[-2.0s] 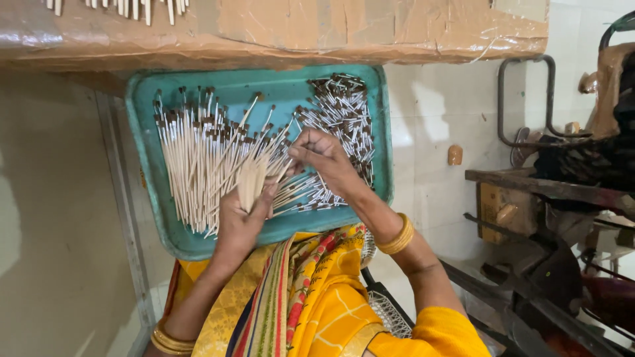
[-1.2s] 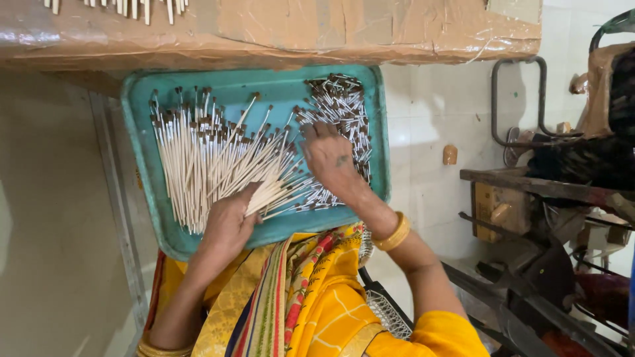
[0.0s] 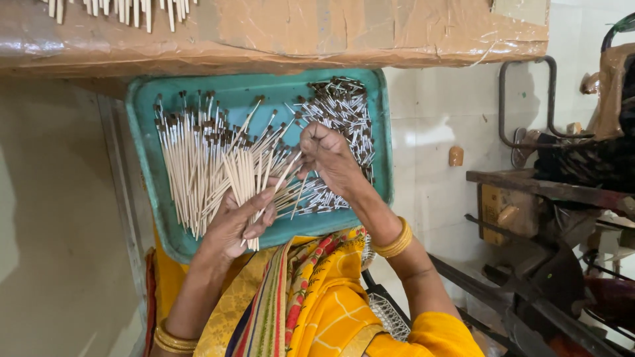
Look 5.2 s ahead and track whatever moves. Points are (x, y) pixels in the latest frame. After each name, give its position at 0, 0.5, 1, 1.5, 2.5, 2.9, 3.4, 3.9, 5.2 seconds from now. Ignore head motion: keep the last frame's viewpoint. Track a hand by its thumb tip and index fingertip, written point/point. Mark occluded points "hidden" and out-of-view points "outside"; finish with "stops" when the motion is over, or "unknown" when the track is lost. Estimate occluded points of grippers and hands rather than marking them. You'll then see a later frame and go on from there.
bundle of wooden brush handles: (248, 193) (266, 194) (228, 183) (222, 184) (227, 191) (235, 187) (235, 191) (240, 192) (221, 188)
thin wooden paintbrush: (284, 177) hidden hidden hidden hidden (271, 168) (273, 174) hidden hidden
left hand: (267, 194)/(274, 182) (265, 180)/(266, 162) (239, 175)/(241, 163) (236, 182)/(240, 170) (244, 191)/(242, 171) (256, 189)/(268, 176) (257, 193)/(264, 180) (233, 201)/(234, 176) (228, 198)/(228, 175)
right hand: (305, 140)/(305, 145) (267, 221)/(249, 193) (264, 185)/(263, 169) (287, 158)/(291, 151) (306, 137)/(299, 124) (295, 138)/(292, 138) (294, 142)/(294, 146) (261, 122)/(267, 116) (289, 108)/(285, 96)

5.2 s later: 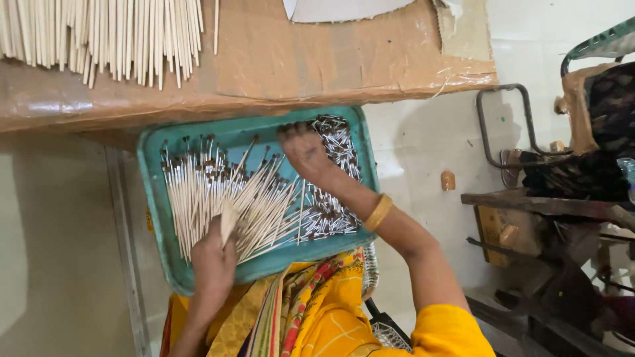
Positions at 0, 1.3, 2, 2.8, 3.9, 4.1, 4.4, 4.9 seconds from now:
bundle of wooden brush handles: (227, 222) (242, 218) (216, 222) (255, 223) (241, 219) (248, 218) (226, 218) (239, 213)
left hand: (234, 231)/(233, 210) (267, 219)/(269, 210) (229, 230)/(232, 229) (254, 232)/(258, 216) (265, 222)/(267, 211) (266, 223)/(269, 216) (227, 230)/(229, 212) (260, 215)/(265, 199)
right hand: (286, 146)/(282, 136) (287, 181)/(287, 183) (286, 147)/(277, 134) (277, 187)/(278, 190) (286, 180)/(287, 181) (281, 186)/(284, 189) (300, 158)/(293, 142) (300, 152)/(300, 140)

